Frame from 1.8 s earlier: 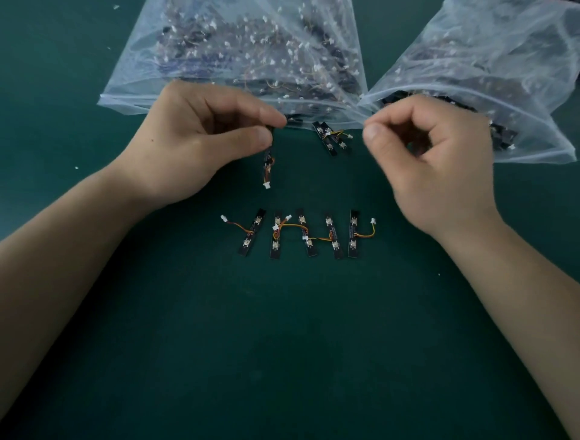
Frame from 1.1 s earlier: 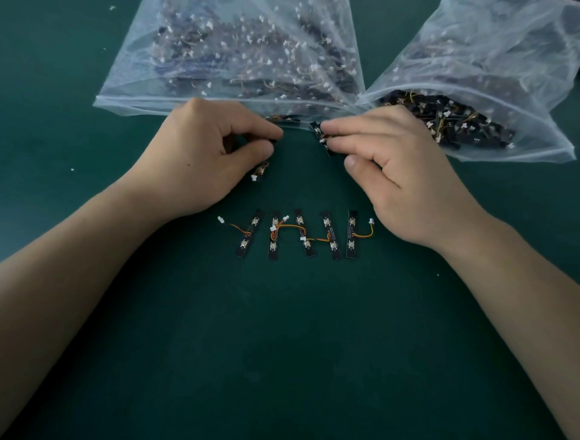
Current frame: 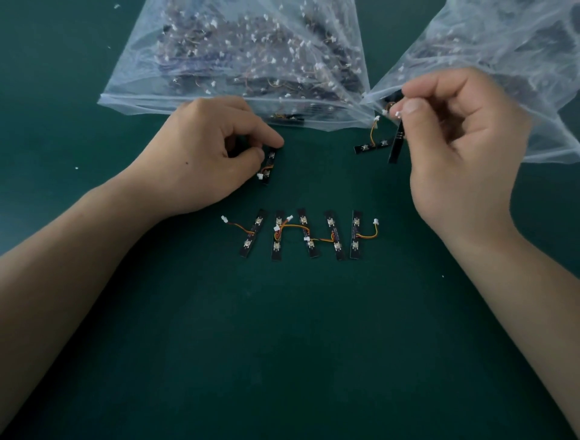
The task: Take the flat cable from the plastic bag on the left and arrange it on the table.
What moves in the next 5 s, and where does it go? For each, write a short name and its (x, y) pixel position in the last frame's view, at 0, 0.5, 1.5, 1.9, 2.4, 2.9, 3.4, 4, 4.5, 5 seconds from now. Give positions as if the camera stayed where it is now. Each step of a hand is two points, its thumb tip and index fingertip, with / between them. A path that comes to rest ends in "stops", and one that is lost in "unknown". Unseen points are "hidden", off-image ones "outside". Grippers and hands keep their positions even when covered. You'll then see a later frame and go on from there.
black strip with orange wire: (269, 166) (269, 168) (266, 172) (266, 173) (267, 172) (267, 172) (269, 175) stops
black strip with orange wire: (398, 142) (367, 151) (314, 167) (310, 168) (303, 171) (299, 176) (289, 180) stops
black strip with orange wire: (372, 146) hidden hidden hidden hidden hidden hidden (358, 149) (324, 179) (316, 179)
left hand: (254, 152)/(278, 146) (256, 153)/(280, 146) (255, 155)/(279, 151) (261, 158)/(279, 152) (266, 147)/(296, 142) (252, 159)/(299, 132) (264, 169)/(296, 142) (264, 158)/(290, 142) (269, 164)/(290, 142) (268, 163)/(289, 142)
right hand: (416, 99)/(404, 95) (340, 175)/(344, 179) (351, 159)/(326, 176) (339, 186)/(318, 184) (340, 191)/(314, 186) (342, 181)/(314, 186) (341, 190)/(301, 169) (368, 144)/(354, 143) (355, 176)/(331, 171) (344, 177)/(325, 183)

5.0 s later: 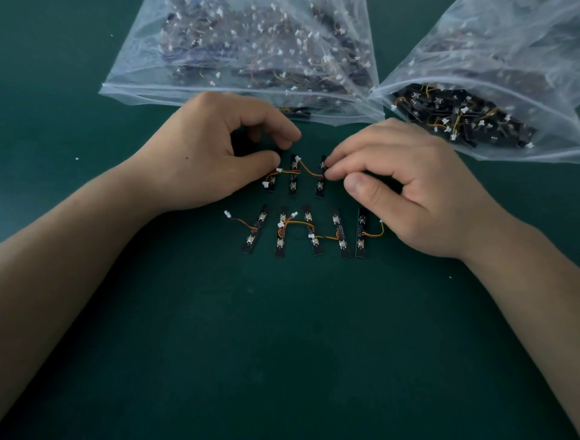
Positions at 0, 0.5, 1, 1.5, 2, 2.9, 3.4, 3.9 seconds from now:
left hand: (272, 157)/(294, 136) (258, 128)/(283, 110) (253, 109)/(262, 105) (282, 130)/(304, 108) (271, 113)/(286, 101) (248, 97)/(263, 91) (276, 111)/(276, 94) (280, 110)/(271, 60)
right hand: (351, 174)/(331, 179) (358, 159)/(339, 164) (356, 155)/(341, 166) (354, 155)/(341, 170) (358, 154)/(342, 168) (354, 156)/(342, 171) (354, 158)/(340, 158) (345, 166)/(329, 113)

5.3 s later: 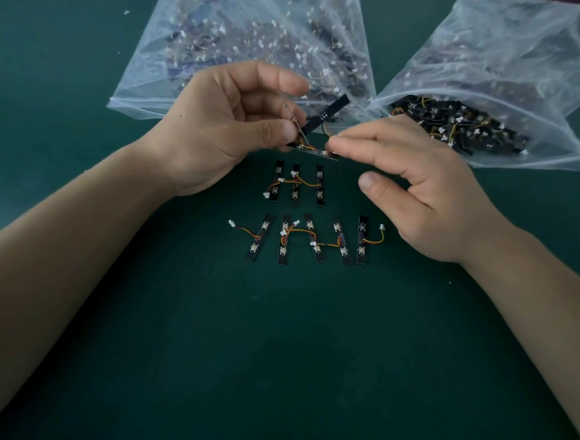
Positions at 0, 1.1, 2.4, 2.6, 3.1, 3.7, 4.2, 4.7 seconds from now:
black strip with orange wire: (314, 151) (344, 182) hidden hidden (338, 186) stops
black strip with orange wire: (326, 113) (283, 97) (311, 138) (309, 154) (397, 136) (396, 184) (388, 160) (380, 152)
black strip with orange wire: (296, 124) (260, 65) (288, 116) (289, 126) (275, 86) (273, 88) stops
left hand: (292, 137)/(298, 96) (264, 86)/(261, 64) (286, 132)/(291, 104) (288, 138)/(295, 109) (277, 107)/(275, 83) (276, 114)/(274, 84) (276, 116)/(276, 86) (281, 117)/(279, 88)
right hand: (364, 172)/(336, 145) (354, 154)/(355, 158) (339, 187)/(312, 176) (342, 182)/(317, 171) (411, 139)/(385, 132) (418, 154)/(390, 148) (390, 156)/(388, 162) (397, 131)/(391, 136)

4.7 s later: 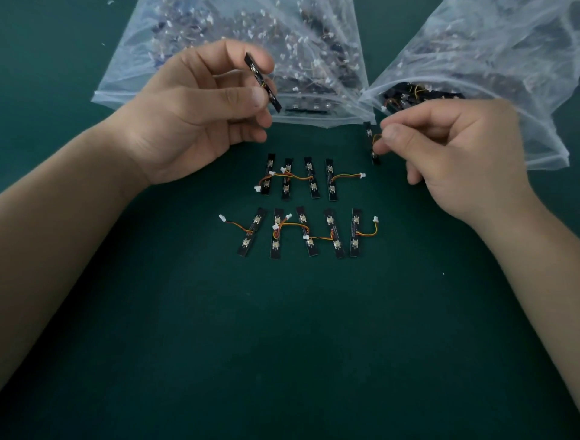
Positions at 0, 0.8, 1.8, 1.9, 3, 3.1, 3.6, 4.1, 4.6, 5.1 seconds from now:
black strip with orange wire: (372, 143) (363, 145) (353, 152) (353, 152) (381, 169) (378, 182) (367, 199) (362, 195) (362, 194) (354, 177)
black strip with orange wire: (263, 83) (264, 84) (265, 85) (266, 85) (266, 87) (266, 86) (270, 91) (336, 130) (328, 136) (328, 136)
left hand: (271, 108)/(268, 78) (270, 109)/(269, 78) (267, 110)/(269, 80) (262, 108)/(270, 82) (274, 110)/(272, 82) (264, 109)/(270, 82) (276, 119)/(278, 90) (358, 133)/(350, 129) (325, 137)/(332, 141) (328, 137)/(333, 141)
right hand: (389, 123)/(383, 128) (373, 145)/(375, 152) (372, 144)/(370, 153) (371, 144)/(371, 153) (396, 149)/(403, 165) (390, 159)/(398, 176) (374, 176)/(383, 191) (369, 173)/(375, 186) (366, 170)/(373, 183) (361, 164)/(372, 176)

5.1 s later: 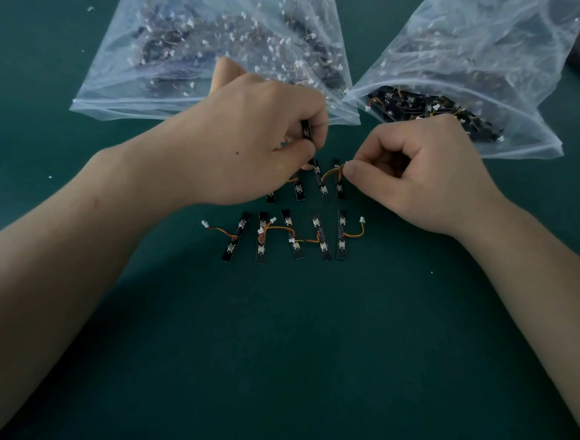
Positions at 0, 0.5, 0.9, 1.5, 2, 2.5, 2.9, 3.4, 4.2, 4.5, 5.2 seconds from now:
black strip with orange wire: (339, 179) (341, 182) (349, 184) (349, 184) (343, 182) (344, 182) (350, 183) stops
black strip with orange wire: (309, 138) (308, 138) (307, 138) (242, 98) (242, 108) (206, 107) (206, 110) (205, 110) (204, 108) (223, 92) (228, 110)
left hand: (309, 139)/(315, 143) (308, 139)/(316, 143) (303, 142)/(310, 146) (241, 101)/(249, 96) (241, 110)/(247, 105) (218, 102)/(253, 97) (218, 113)/(254, 120) (218, 112)/(254, 120) (216, 109)/(250, 114) (221, 101)/(240, 81) (230, 110)/(234, 98)
right hand: (344, 165)/(356, 176) (348, 168)/(358, 180) (351, 165)/(369, 181) (354, 184)/(359, 187) (348, 176)/(356, 182) (350, 170)/(361, 180) (363, 151)/(342, 150) (365, 156)/(353, 150) (355, 181)/(346, 170) (358, 163)/(349, 158) (352, 161)/(345, 158)

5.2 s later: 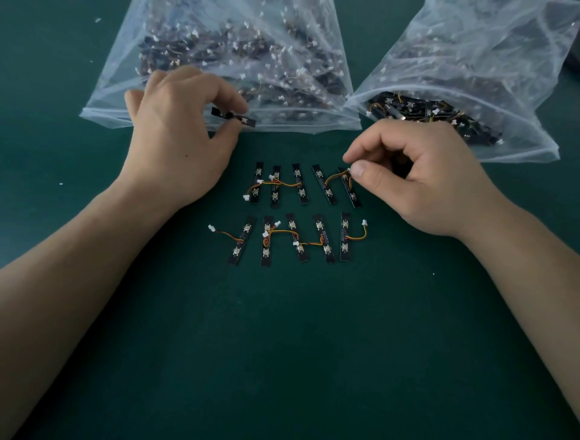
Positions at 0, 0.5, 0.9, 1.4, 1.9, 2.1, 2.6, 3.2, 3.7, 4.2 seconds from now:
black strip with orange wire: (233, 117) (231, 126) (219, 117) (212, 116) stops
left hand: (234, 117)/(239, 105) (231, 118)/(244, 112) (211, 106)/(219, 88) (205, 97)/(205, 93) (225, 144)/(210, 164) (230, 135)/(214, 156) (230, 126)/(219, 148) (243, 128)/(200, 155) (243, 132)/(212, 160) (214, 208)/(244, 177)
right hand: (354, 165)/(347, 162) (353, 164)/(347, 166) (353, 165)/(346, 167) (354, 163)/(348, 166) (381, 146)/(366, 154) (382, 152)/(365, 158) (369, 157)/(367, 156) (371, 166)/(369, 165) (372, 169)/(369, 170) (383, 214)/(364, 183)

